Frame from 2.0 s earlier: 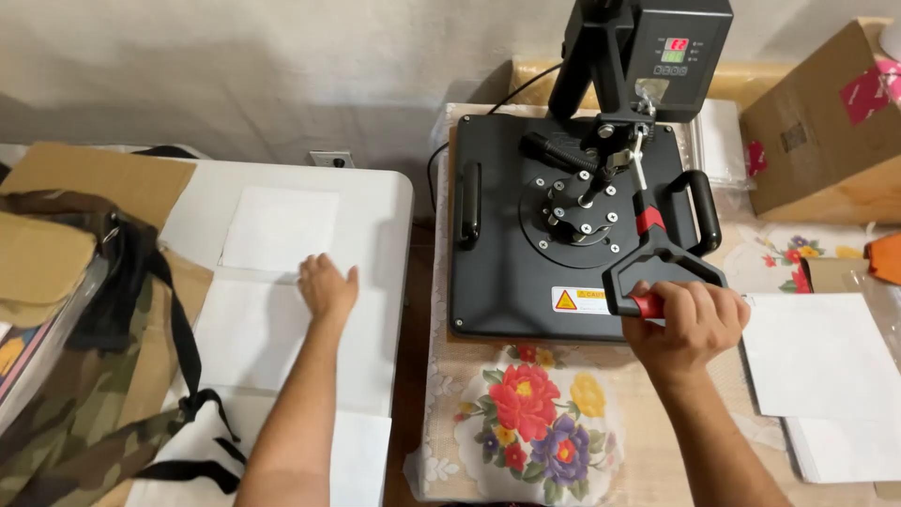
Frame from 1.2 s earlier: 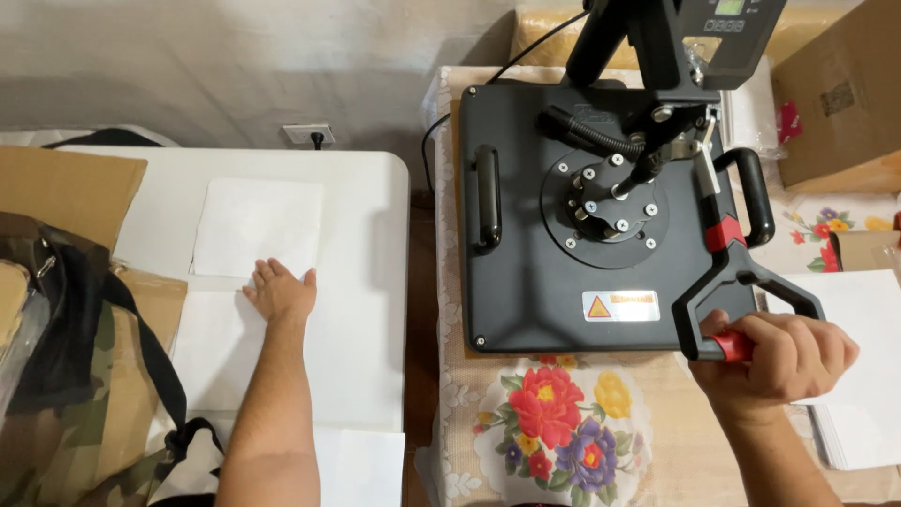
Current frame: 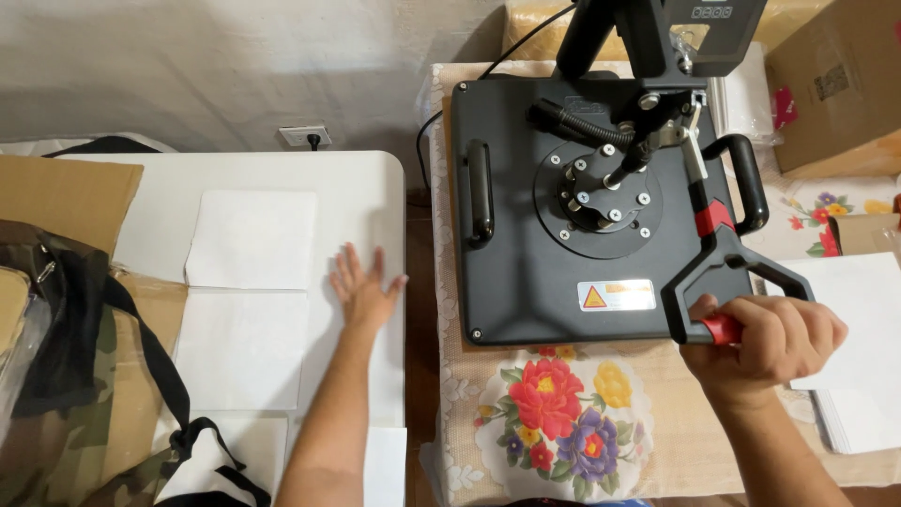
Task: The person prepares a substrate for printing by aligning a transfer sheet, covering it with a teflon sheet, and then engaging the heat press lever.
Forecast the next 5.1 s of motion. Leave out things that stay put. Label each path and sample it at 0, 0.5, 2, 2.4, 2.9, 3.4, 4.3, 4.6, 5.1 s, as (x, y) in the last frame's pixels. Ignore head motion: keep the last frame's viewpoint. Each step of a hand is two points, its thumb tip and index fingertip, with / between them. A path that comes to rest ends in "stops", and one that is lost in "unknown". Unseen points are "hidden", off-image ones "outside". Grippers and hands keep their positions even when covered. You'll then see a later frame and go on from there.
black swing-away heat press: (600, 190) (615, 195) (643, 212) (632, 183) (644, 182) (622, 183) (607, 189) (598, 195) (579, 185)
left hand: (405, 276)/(378, 247) (433, 318)/(425, 323) (499, 186)/(449, 156) (490, 165)/(464, 130) (489, 168)/(463, 134) (494, 164)/(466, 128) (500, 176)/(455, 146) (496, 198)/(460, 172) (481, 212)/(466, 202)
right hand: (722, 295)/(731, 317) (729, 293)/(730, 316) (700, 334)/(723, 318) (685, 337)/(760, 309) (781, 249)/(895, 208) outside (761, 106)/(771, 113) (735, 175)/(722, 192) (692, 210)/(683, 243)

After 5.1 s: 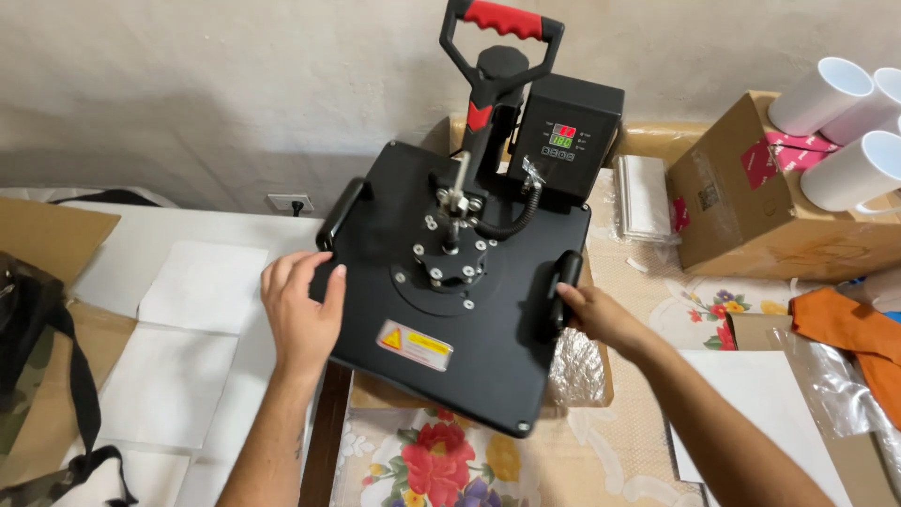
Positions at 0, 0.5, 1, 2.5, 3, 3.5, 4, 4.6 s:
black swing-away heat press: (450, 256) (373, 204) (352, 156) (362, 146) stops
brown teflon sheet: (574, 363) (574, 363) (574, 363) (478, 305) (480, 314) (491, 328) (554, 450) outside
left hand: (341, 268)/(329, 259) (407, 304)/(407, 285) (319, 233)/(321, 216) (372, 279)/(367, 278) (365, 278)/(360, 278) (362, 289)/(357, 288) (322, 408)/(328, 407) (343, 470)/(340, 461)
right hand: (557, 287)/(557, 316) (412, 280)/(419, 309) (327, 219)/(330, 245) (594, 280)/(603, 274) (589, 278)/(600, 277) (611, 281)/(633, 278) (697, 390)/(712, 384) (622, 450)/(628, 445)

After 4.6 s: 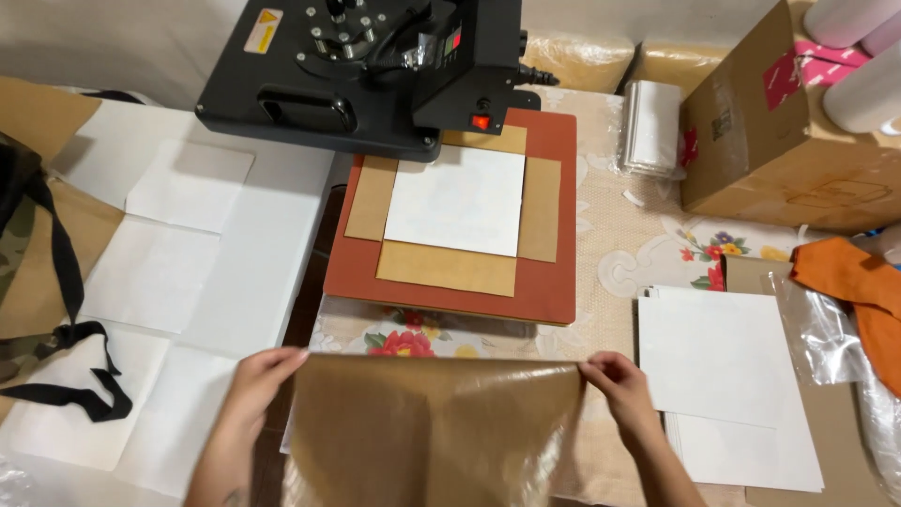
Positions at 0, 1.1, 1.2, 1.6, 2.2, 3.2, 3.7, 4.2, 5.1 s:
brown teflon sheet: (436, 430) (448, 411) stops
light tan cardboard strip: (446, 268) (454, 270) (452, 273) (444, 371) stops
left hand: (304, 355)/(304, 350) (356, 252)/(382, 263) (350, 259)/(380, 265) (338, 374)/(368, 366) (358, 318)/(357, 321) (381, 251)/(368, 265) (375, 253)/(365, 268) (387, 247)/(349, 226) (390, 227)/(396, 239)
right hand: (583, 367)/(590, 364) (544, 266)/(536, 275) (545, 270)/(536, 278) (533, 375)/(516, 377) (528, 329)/(538, 334) (530, 264)/(547, 242) (528, 262)/(548, 238) (534, 261)/(561, 243) (536, 249)/(541, 236)

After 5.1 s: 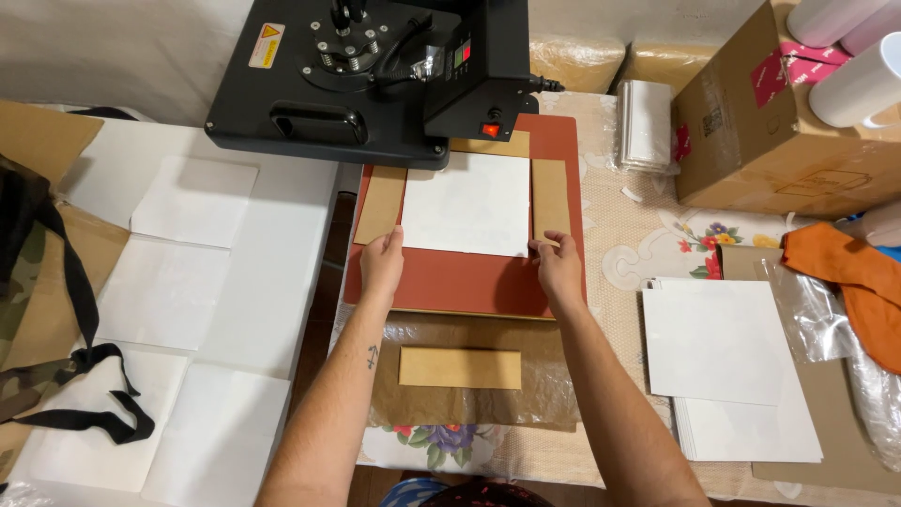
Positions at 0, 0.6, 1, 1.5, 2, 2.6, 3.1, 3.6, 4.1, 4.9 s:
white square tile with transfer paper: (466, 204) (466, 210) (464, 246) (463, 281) (459, 287) (429, 350) (294, 390) (272, 302) (258, 304) (240, 303)
left hand: (400, 233)/(404, 244) (391, 227)/(400, 240) (383, 270)/(397, 284) (381, 319)/(380, 320) (395, 333)/(386, 330) (377, 428)/(372, 421) outside/(250, 495) (285, 370)/(289, 369) (254, 391)/(263, 382) (150, 240)/(151, 238)
right hand: (543, 248)/(546, 235) (540, 240)/(544, 242) (545, 279)/(545, 283) (540, 327)/(536, 331) (535, 324)/(529, 333) (497, 327)/(490, 332) (351, 342)/(347, 346) (289, 252)/(288, 256) (243, 259)/(250, 240) (239, 210)/(253, 212)

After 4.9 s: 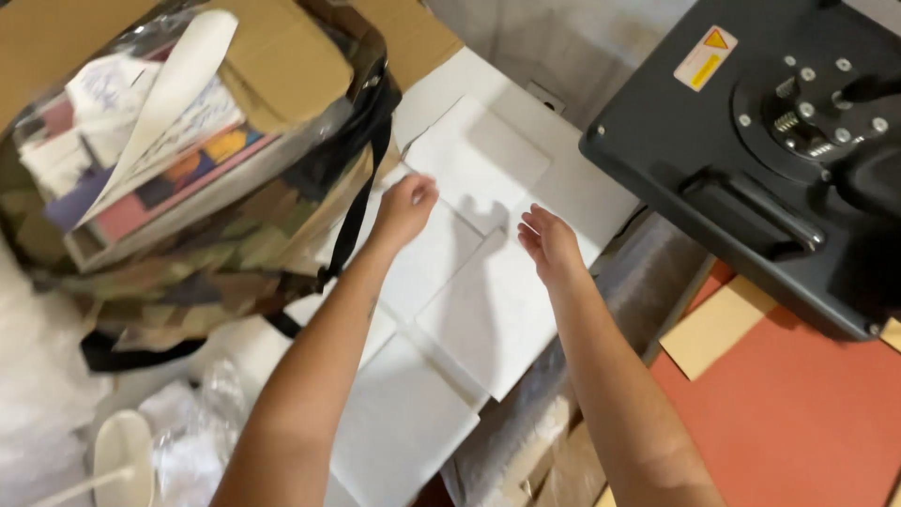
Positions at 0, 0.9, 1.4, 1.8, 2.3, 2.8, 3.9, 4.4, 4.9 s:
white square tile with transfer paper: (477, 163) (487, 165) (493, 153) (496, 197) (421, 430) outside outside hidden hidden
white square tile with transfer paper: (422, 256) (422, 256) (422, 256) (422, 256) (422, 256) (422, 256) (422, 256) (411, 238) (410, 233)
left hand: (438, 190)/(434, 184) (444, 126)/(438, 130) (446, 107)/(434, 109) (451, 152)/(449, 159) (344, 438)/(347, 433) outside (408, 275)/(386, 267) (381, 257)/(367, 281) (377, 241)/(372, 256)
right hand: (536, 210)/(535, 210) (535, 190)/(533, 200) (536, 184)/(542, 188) (549, 236)/(552, 238) (499, 397)/(505, 386) outside (482, 244)/(486, 241) (466, 209)/(478, 208) (455, 215)/(473, 217)

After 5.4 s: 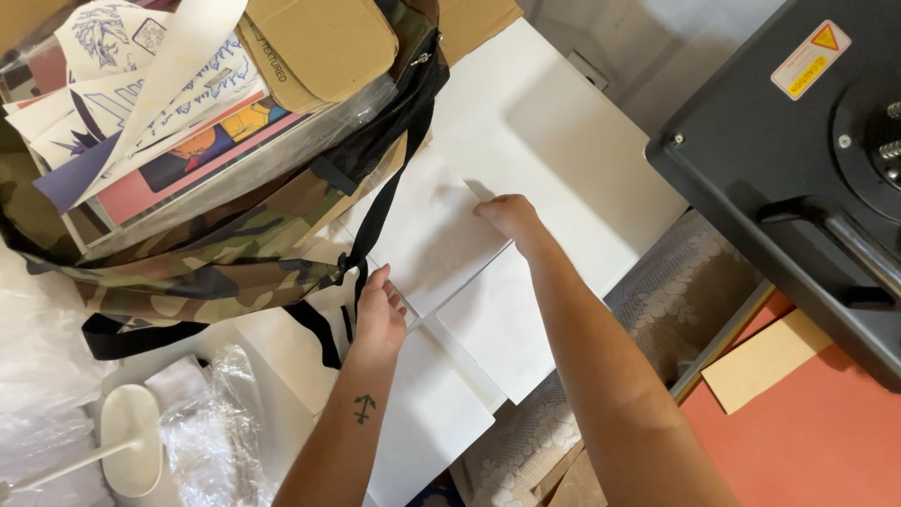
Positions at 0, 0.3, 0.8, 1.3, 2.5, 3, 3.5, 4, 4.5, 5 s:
white square tile with transfer paper: (504, 327) (504, 327) (504, 327) (504, 327) (504, 327) (504, 327) (504, 327) (520, 296) (519, 188) (503, 100)
white square tile with transfer paper: (434, 239) (431, 236) (429, 239) (476, 277) outside outside outside hidden hidden hidden
left hand: (389, 264)/(379, 273) (391, 265)/(380, 275) (395, 271)/(386, 281) (412, 285)/(404, 290) outside (267, 503)/(238, 504) (447, 357)/(430, 341) (449, 321)/(452, 333) (423, 251)/(443, 260) (359, 370)/(390, 362)
right hand: (474, 213)/(485, 211) (490, 212)/(481, 206) (460, 272)/(469, 254) (524, 315)/(529, 294) outside (428, 358)/(428, 344) (545, 344)/(576, 352) (551, 339)/(562, 334) (553, 224)/(567, 221) (562, 95)/(553, 81)

